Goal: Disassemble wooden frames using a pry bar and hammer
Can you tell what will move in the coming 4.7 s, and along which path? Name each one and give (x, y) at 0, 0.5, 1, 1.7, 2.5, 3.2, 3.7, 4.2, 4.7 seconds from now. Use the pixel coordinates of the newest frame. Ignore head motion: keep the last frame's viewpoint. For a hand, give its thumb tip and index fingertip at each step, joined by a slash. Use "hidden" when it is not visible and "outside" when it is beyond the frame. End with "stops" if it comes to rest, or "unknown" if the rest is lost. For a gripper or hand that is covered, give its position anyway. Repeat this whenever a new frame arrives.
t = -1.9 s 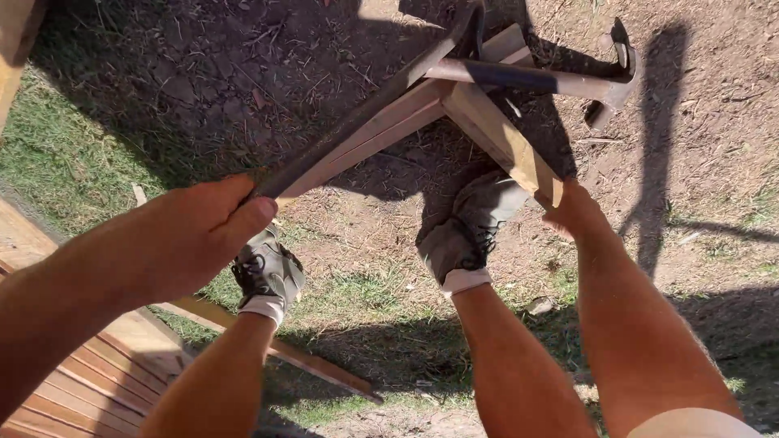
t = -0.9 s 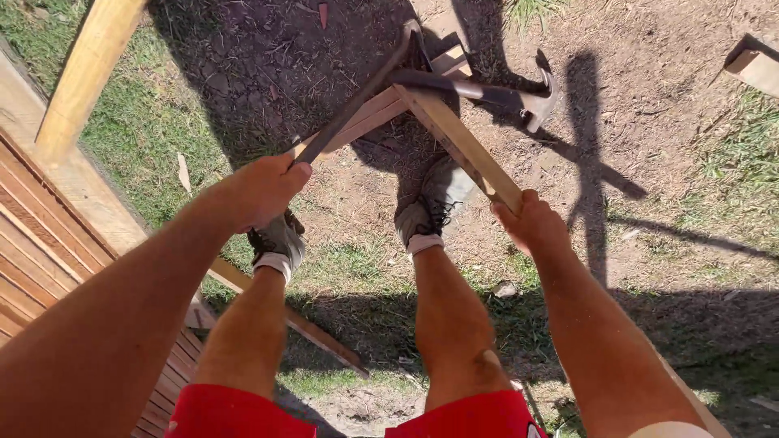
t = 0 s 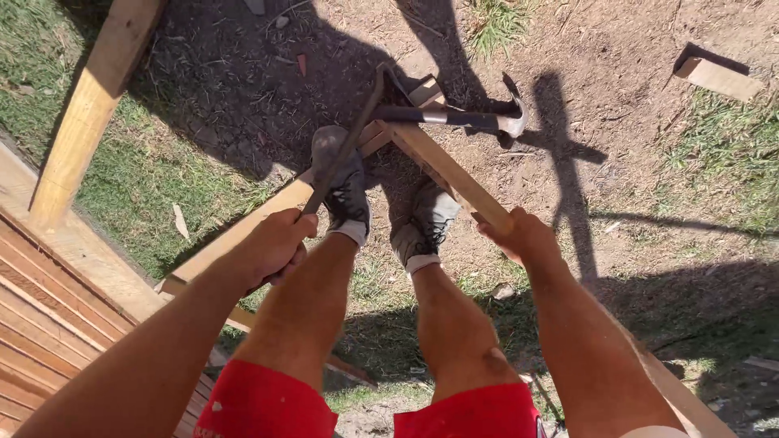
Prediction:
dark metal pry bar: (341, 158) (345, 177) (345, 172) (358, 144) (250, 300) (367, 250) (320, 256) (322, 219) (327, 192)
long thick wooden plank: (505, 225) (501, 231) (489, 222) (459, 206) (554, 208) (538, 135) (517, 114) (509, 121) (496, 139)
left hand: (314, 223)/(310, 240) (333, 222)/(337, 237) (334, 219)/(340, 233) (353, 209)/(359, 219) (251, 361)/(259, 392) (361, 334)/(352, 344) (255, 303)/(256, 298) (279, 266)/(265, 261) (279, 228)/(280, 229)
right hand: (481, 228)/(510, 222) (463, 228)/(505, 230) (453, 228)/(499, 228) (413, 202)/(467, 193) (498, 189)/(528, 190) (476, 125)/(530, 154) (472, 107)/(517, 133) (469, 117)/(523, 130) (482, 136)/(525, 152)

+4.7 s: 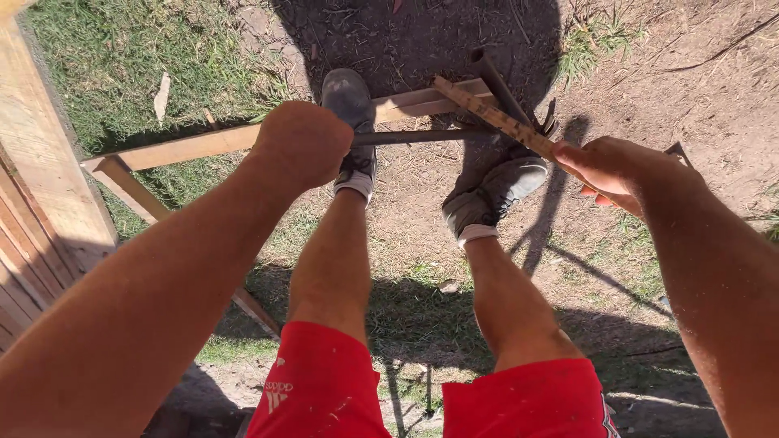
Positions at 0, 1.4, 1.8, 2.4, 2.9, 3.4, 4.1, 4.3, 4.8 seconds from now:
dark metal pry bar: (389, 139) (451, 169) (466, 197) (463, 202) (409, 207) (376, 209) (341, 183) (331, 167) (306, 147)
long thick wooden plank: (560, 156) (535, 208) (572, 245) (561, 256) (670, 110) (621, 160) (657, 102) (649, 127) (595, 255)
left hand: (328, 153)/(325, 154) (431, 193)/(426, 202) (455, 228)/(452, 229) (459, 239)/(446, 234) (385, 262)/(377, 247) (355, 254)/(361, 258) (316, 237)/(313, 247) (294, 217)/(291, 224) (263, 182)/(256, 193)
right hand: (557, 148)/(573, 176) (527, 196)/(541, 213) (543, 249)/(572, 246) (567, 290)/(581, 282) (697, 148)/(743, 165) (479, 179)/(466, 188) (671, 135)/(691, 155) (655, 156)/(681, 182) (587, 279)/(588, 275)

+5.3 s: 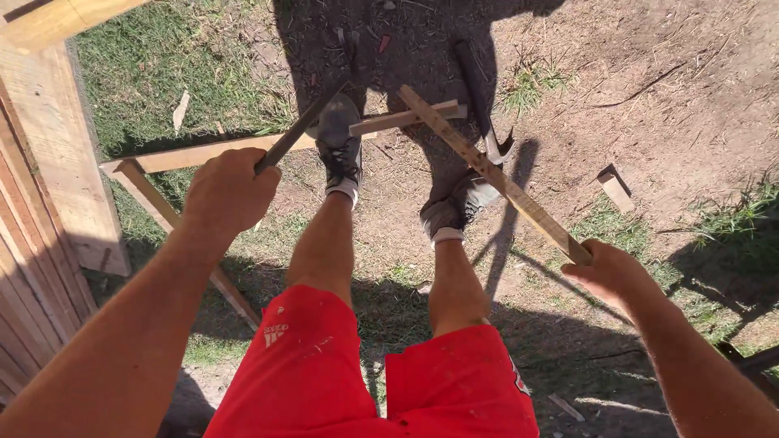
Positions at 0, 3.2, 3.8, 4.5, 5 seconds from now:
dark metal pry bar: (296, 131) hidden hidden outside outside
long thick wooden plank: (536, 217) hidden (650, 43) (749, 92) outside
short broken wooden slat: (408, 118) outside hidden outside hidden

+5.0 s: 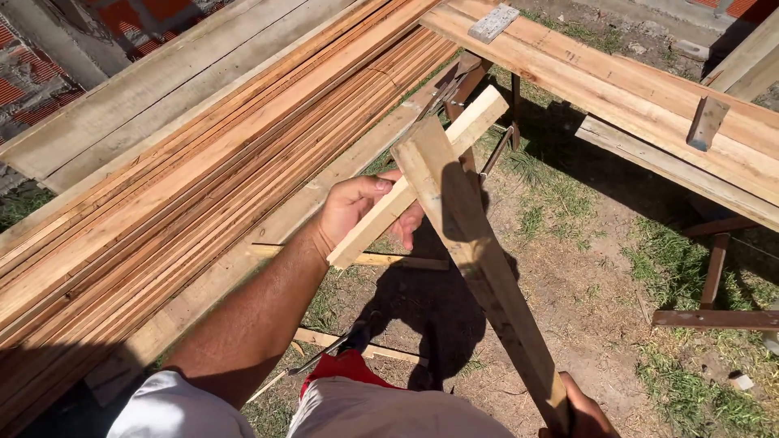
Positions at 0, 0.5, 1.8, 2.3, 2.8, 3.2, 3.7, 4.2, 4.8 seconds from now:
long thick wooden plank: (499, 298) (496, 301) (502, 294) (504, 297) (507, 300) (516, 283) (476, 318) (490, 359) (461, 416)
short broken wooden slat: (417, 179) (411, 220) (436, 208) (469, 211) (469, 205) (474, 212) (368, 207) (356, 262) (309, 338)
left hand: (386, 187)/(421, 201) (416, 232)/(419, 243) (406, 100)/(406, 107) (457, 99)/(453, 109) (464, 105)/(501, 144) (458, 193)/(471, 234) (371, 211)/(373, 193) (344, 264)/(341, 252) (295, 345)/(291, 339)
right hand: (556, 394)/(560, 380) (541, 417)/(561, 376) (532, 391)/(518, 396) unknown

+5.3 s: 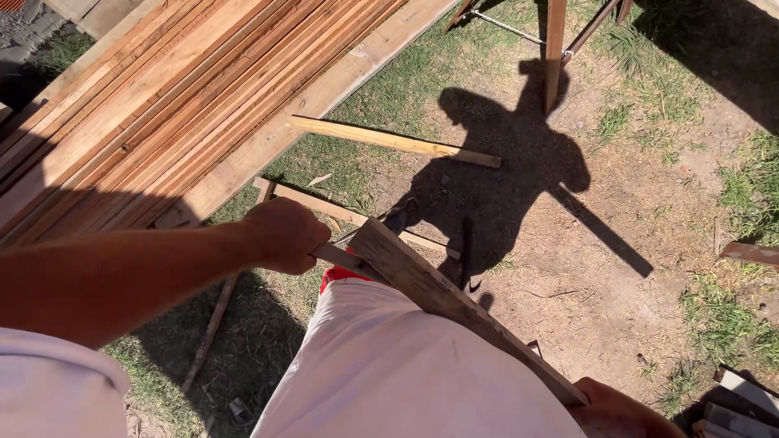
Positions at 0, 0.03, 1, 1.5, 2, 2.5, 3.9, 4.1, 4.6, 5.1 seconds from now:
long thick wooden plank: (481, 326) (480, 326) (492, 294) (479, 302) (484, 293) (486, 265) (610, 244) (588, 251) (533, 270) (486, 256)
short broken wooden slat: (326, 252) (325, 253) (358, 176) (346, 199) (352, 170) (404, 113) (312, 68) (292, 78) (376, 107) (329, 101)
left hand: (310, 257)/(308, 250) (310, 258)/(308, 250) (326, 170)/(351, 130) (345, 191)/(342, 189) (341, 175)/(316, 129) (397, 124)/(384, 167) (318, 83)/(303, 121) (296, 113)/(280, 79) (353, 130)/(361, 101) (300, 75)/(311, 94)
right hand: (558, 415)/(563, 409) (560, 415)/(564, 407) (514, 359)/(541, 338) (521, 379)/(538, 355) (535, 391)/(535, 360) (505, 349)/(512, 339) (630, 336)/(672, 319) (615, 350)/(646, 325) (539, 360)/(568, 350) (499, 337)/(513, 333)

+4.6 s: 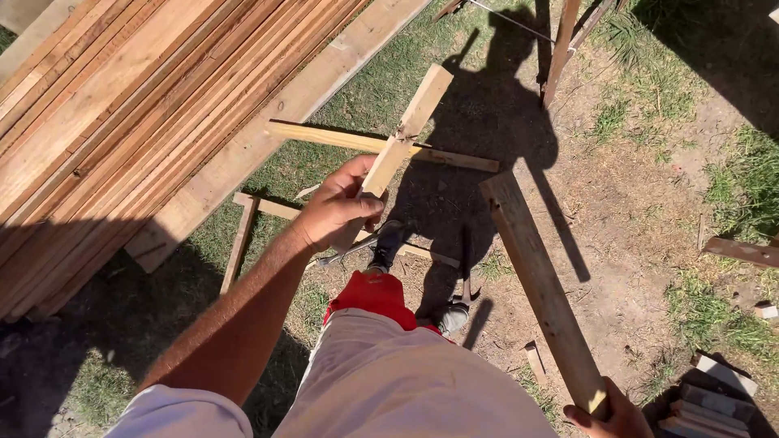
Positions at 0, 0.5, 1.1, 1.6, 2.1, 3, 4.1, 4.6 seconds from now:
dark metal pry bar: (353, 248) (353, 248) (353, 248) (353, 248) (353, 248) (353, 248) (381, 252) (366, 253)
long thick wooden plank: (554, 310) (504, 294) (531, 302) (522, 324) (390, 301) (356, 240) hidden hidden
short broken wooden slat: (392, 156) (336, 149) (264, 420) outside outside outside (208, 261) (208, 261)
left hand: (381, 211)/(386, 172) (314, 147)/(325, 162) (270, 400)/(261, 410) outside outside outside (186, 305)/(173, 289) (298, 311)/(301, 309)
right hand: (568, 410)/(593, 393) (527, 386)/(538, 377) (554, 367)/(570, 361) (534, 371)/(555, 344) (421, 371)/(443, 347) (363, 274)/(380, 251) (379, 262)/(377, 256) (356, 260)/(362, 254)

